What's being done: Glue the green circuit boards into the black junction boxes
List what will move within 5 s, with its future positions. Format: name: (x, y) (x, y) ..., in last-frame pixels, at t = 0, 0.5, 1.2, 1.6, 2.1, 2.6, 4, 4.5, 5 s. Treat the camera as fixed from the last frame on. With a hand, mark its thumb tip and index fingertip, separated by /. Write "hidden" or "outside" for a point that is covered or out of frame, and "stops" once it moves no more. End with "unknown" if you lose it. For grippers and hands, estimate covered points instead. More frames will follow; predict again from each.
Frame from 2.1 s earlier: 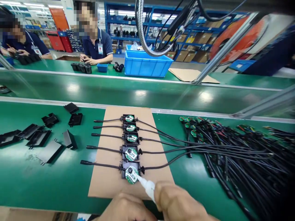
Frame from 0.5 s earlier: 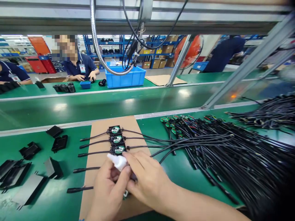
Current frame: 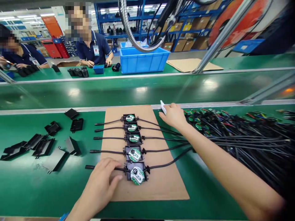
black junction box with cabled green circuit board: (136, 174) (137, 171) (135, 170) (136, 168) (135, 168) (135, 170) (138, 166) (139, 167) (137, 170)
left hand: (117, 173)/(121, 167) (118, 173)/(121, 175) (123, 169)/(126, 171) (123, 168)/(129, 168) (122, 166)/(123, 173) (120, 173)/(121, 173) (130, 179)/(143, 170) (132, 183)/(145, 169) (122, 158)/(130, 152)
right hand: (162, 114)/(164, 112) (160, 174)/(153, 172) (149, 187)/(140, 176) (145, 183)/(139, 175) (144, 181)/(138, 172) (144, 183)/(139, 175) (152, 170)/(151, 175) (152, 166)/(152, 173) (152, 153)/(147, 152)

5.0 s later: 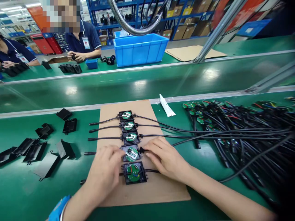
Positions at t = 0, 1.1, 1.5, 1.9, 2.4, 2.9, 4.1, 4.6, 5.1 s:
left hand: (117, 161)/(126, 154) (118, 154)/(123, 156) (118, 152)/(119, 158) (114, 154)/(119, 150) (122, 160)/(128, 151) (125, 162)/(133, 160) (121, 152)/(133, 145) (114, 139)/(120, 139) (116, 139)/(121, 141)
right hand: (150, 153)/(144, 152) (139, 162)/(134, 158) (139, 162)/(134, 157) (138, 162)/(134, 159) (146, 162)/(140, 156) (145, 159)/(146, 164) (146, 143)/(143, 148) (150, 138)/(150, 144) (142, 139)/(139, 139)

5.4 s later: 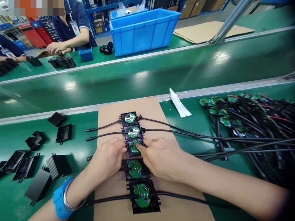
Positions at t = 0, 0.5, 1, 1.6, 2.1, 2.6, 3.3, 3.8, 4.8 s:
black junction box with cabled green circuit board: (135, 147) (135, 147) (140, 147) (137, 146) (139, 148) (142, 148) (139, 155) stops
left hand: (122, 148)/(124, 153) (122, 151)/(124, 157) (132, 155)/(136, 152) (129, 157)/(138, 156) (130, 156)/(143, 149) (131, 157)/(144, 147) (114, 135)/(119, 134) (120, 132)/(123, 132) (119, 132)/(122, 136)
right hand: (145, 153)/(140, 150) (144, 154)/(141, 152) (156, 156)/(148, 150) (156, 147)/(152, 152) (153, 146)/(152, 151) (153, 143)/(148, 148) (153, 132)/(149, 133) (146, 135)/(147, 138) (139, 136)/(137, 136)

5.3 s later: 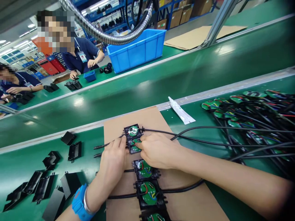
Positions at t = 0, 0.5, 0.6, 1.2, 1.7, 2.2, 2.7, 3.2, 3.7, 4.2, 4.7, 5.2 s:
black junction box with cabled green circuit board: (135, 145) (136, 146) (137, 146) (139, 146) (139, 147) (136, 152) stops
left hand: (123, 150)/(127, 142) (125, 155)/(131, 143) (130, 151)/(135, 144) (134, 152)/(139, 150) (133, 155)/(142, 144) (126, 149)/(134, 138) (118, 133)/(120, 133) (122, 133)/(123, 135) (123, 137)/(124, 139) (123, 136)/(126, 136) (122, 139)/(124, 141) (122, 140)/(126, 140)
right hand: (143, 150)/(142, 150) (151, 151)/(138, 142) (152, 150)/(144, 144) (149, 143)/(149, 148) (150, 144)/(146, 143) (149, 137)/(148, 141) (143, 128)/(143, 132) (139, 127)/(139, 128) (138, 132)/(137, 134) (141, 135)/(140, 139) (143, 137)/(141, 140) (144, 137)/(142, 140)

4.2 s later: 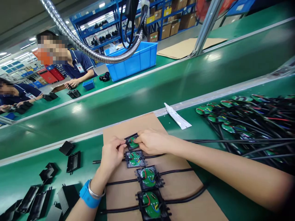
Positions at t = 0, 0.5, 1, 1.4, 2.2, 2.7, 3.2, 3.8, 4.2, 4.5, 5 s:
black junction box with cabled green circuit board: (133, 142) (133, 142) (134, 142) (134, 142) (138, 142) (134, 143) (135, 145) (135, 144) (133, 146) (125, 148) (125, 148)
left hand: (123, 144)/(126, 144) (122, 148)/(124, 149) (121, 149)/(126, 148) (122, 146)/(124, 150) (132, 148)/(137, 145) (130, 153)/(136, 149) (131, 154)/(138, 144) (130, 152)/(139, 145) (123, 147)/(131, 141) (120, 148)/(122, 149) (119, 152)/(121, 152)
right hand: (140, 143)/(140, 147) (142, 144)/(141, 148) (144, 144)/(142, 148) (144, 145)/(141, 147) (152, 145)/(142, 140) (144, 143)/(146, 147) (146, 141)/(146, 145) (144, 140)/(142, 143) (144, 140)/(142, 143) (125, 153)/(126, 148) (129, 158)/(127, 150)

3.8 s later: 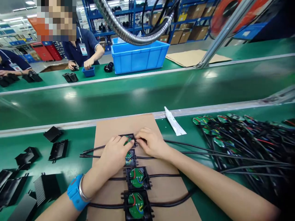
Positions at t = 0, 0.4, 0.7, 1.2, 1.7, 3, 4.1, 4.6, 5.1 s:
black junction box with cabled green circuit board: hidden hidden outside outside (138, 219) hidden hidden hidden hidden
black junction box with cabled green circuit board: (137, 205) (137, 205) (137, 205) (137, 205) (131, 190) hidden hidden hidden hidden
black junction box with cabled green circuit board: (129, 141) (127, 143) (118, 144) (118, 144) (125, 147) hidden hidden hidden hidden
bunch of cabled junction boxes: hidden hidden hidden hidden hidden (108, 98) (32, 122) stops
empty black ribbed box: (23, 208) (23, 208) (23, 208) (23, 208) (23, 208) hidden (28, 208) (47, 195) (49, 197)
empty black box: (59, 150) (59, 150) (59, 150) (59, 150) (59, 150) (59, 150) (49, 152) (62, 165) (60, 164)
left hand: (122, 148)/(133, 142) (117, 142)/(126, 137) (112, 142)/(114, 144) (111, 146)/(113, 146) (102, 217)/(111, 198) (85, 105)/(84, 100) (3, 219)/(25, 196) (50, 210)/(36, 183) (48, 211)/(50, 175)
right hand: (139, 138)/(136, 141) (139, 139)/(136, 141) (118, 149)/(118, 144) (122, 154)/(119, 145) (178, 219)/(161, 203) unknown

